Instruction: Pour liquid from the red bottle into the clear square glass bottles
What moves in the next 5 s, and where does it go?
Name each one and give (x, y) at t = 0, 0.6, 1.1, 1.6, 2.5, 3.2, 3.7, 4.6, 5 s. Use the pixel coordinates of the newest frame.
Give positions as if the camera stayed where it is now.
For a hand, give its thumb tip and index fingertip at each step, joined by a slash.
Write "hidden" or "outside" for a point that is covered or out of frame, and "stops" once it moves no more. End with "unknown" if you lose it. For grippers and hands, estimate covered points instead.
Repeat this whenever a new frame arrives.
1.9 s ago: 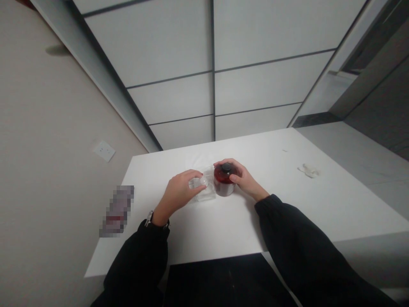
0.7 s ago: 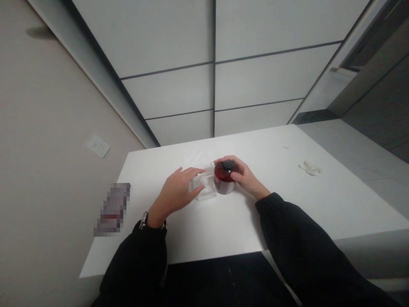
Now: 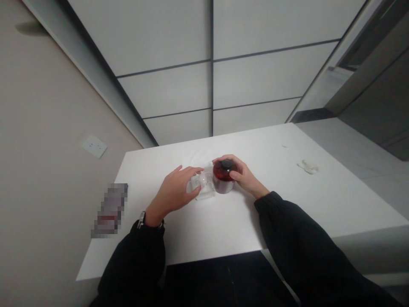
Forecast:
left hand: (200, 185)/(202, 175) (201, 185)/(202, 175) (206, 185)/(209, 152) (207, 185)/(204, 151) (202, 185)/(210, 160) (204, 183)/(204, 157) (206, 184)/(199, 178) (198, 195)/(199, 174) (198, 200)/(197, 176)
right hand: (229, 174)/(218, 162) (229, 173)/(218, 161) (229, 173)/(218, 161) (229, 174)/(218, 162) (229, 173)/(218, 161) (229, 173)/(219, 161) (229, 172)/(219, 162) (228, 174)/(219, 162) (229, 182)/(219, 167)

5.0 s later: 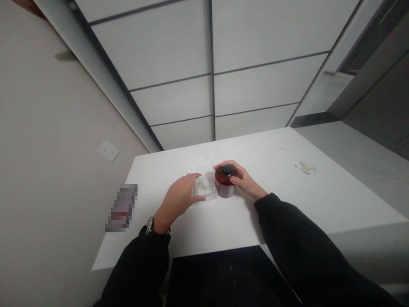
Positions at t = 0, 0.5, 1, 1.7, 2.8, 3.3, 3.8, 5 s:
red bottle: (225, 182) (227, 196) (227, 198) (226, 198) (215, 218) stops
small black bottle cap: (228, 170) (230, 184) (231, 184) (231, 183) hidden hidden hidden hidden
clear square glass bottle: (207, 188) (208, 200) (206, 206) stops
clear square glass bottle: (194, 189) (194, 205) (181, 214) (179, 211) (186, 207) stops
clear bottle lid: (206, 184) (208, 196) stops
left hand: (201, 198)/(201, 176) (202, 214)/(204, 185) (192, 217)/(183, 192) (189, 212)/(184, 189) (201, 213)/(187, 176) (201, 213)/(191, 180) stops
right hand: (228, 180)/(220, 167) (236, 198)/(218, 181) (253, 200)/(233, 173) (233, 200)/(227, 177) (211, 193)/(207, 200) (207, 195)/(209, 198) (208, 192)/(204, 196) (207, 198)/(208, 196)

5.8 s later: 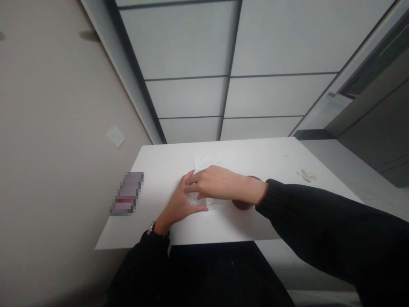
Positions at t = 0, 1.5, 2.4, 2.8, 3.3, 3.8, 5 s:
red bottle: (244, 200) (244, 200) (244, 190) (245, 191) (246, 192) (246, 192) (242, 188)
small black bottle cap: hidden hidden (241, 180) (242, 181) (239, 181) (244, 177) (233, 173)
left hand: (208, 206)/(201, 179) (206, 203)/(194, 180) (221, 185)/(223, 167) (246, 182)/(251, 181) (245, 186)/(245, 180) (256, 180)/(244, 179) (232, 168)/(233, 164)

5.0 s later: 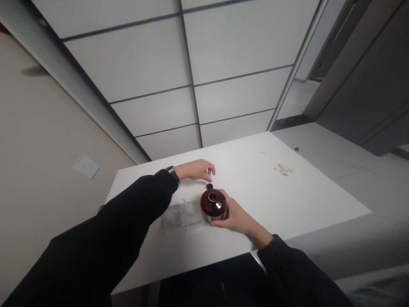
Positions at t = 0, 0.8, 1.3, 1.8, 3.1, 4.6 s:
red bottle: (213, 206) (213, 205) (213, 206) (213, 206) (183, 228) (183, 228)
left hand: (211, 179)/(212, 173) (189, 180)/(190, 173) (196, 180)/(196, 178) (191, 180)/(192, 167) (184, 228)/(171, 205) (182, 226)/(178, 213)
right hand: (208, 226)/(207, 193) (208, 225)/(208, 193) (208, 224)/(208, 192) (208, 224)/(208, 193) (169, 225)/(165, 210) (160, 226)/(157, 221)

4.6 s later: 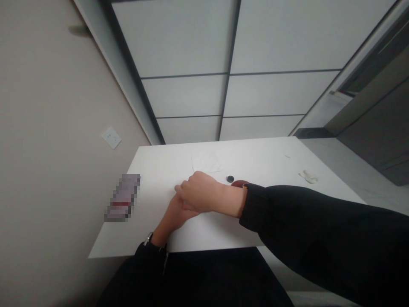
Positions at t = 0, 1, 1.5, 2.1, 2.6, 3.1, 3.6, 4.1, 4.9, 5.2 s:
clear bottle lid: hidden hidden hidden (195, 184) (196, 184) (201, 179) (208, 180) (207, 149) (207, 155) (207, 155)
left hand: (199, 208)/(197, 196) (202, 208)/(195, 193) (202, 208)/(192, 189) (203, 209)/(191, 188) (203, 208)/(192, 188) (203, 209)/(193, 188) (203, 210)/(193, 189) (203, 214)/(193, 191) (203, 211)/(193, 189) (210, 216)/(199, 181)
right hand: (186, 202)/(183, 198) (192, 198)/(187, 198) (193, 193)/(187, 194) (198, 186)/(189, 185) (198, 186)/(189, 185) (201, 186)/(195, 180) (210, 184)/(210, 179) (210, 149)/(213, 148) (206, 163)/(208, 160) (211, 200)/(212, 184)

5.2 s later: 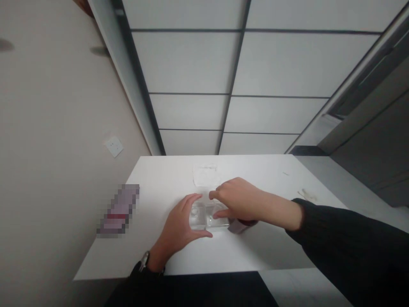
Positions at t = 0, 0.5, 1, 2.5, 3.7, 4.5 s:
clear bottle lid: (217, 211) (214, 210) hidden hidden (224, 196) (238, 183)
left hand: (211, 234)/(201, 195) (212, 225)/(206, 188) stops
right hand: (214, 216)/(214, 200) (217, 213)/(202, 197) (224, 215)/(200, 199) (217, 216)/(204, 208) (228, 204)/(219, 197) (234, 192)/(233, 185)

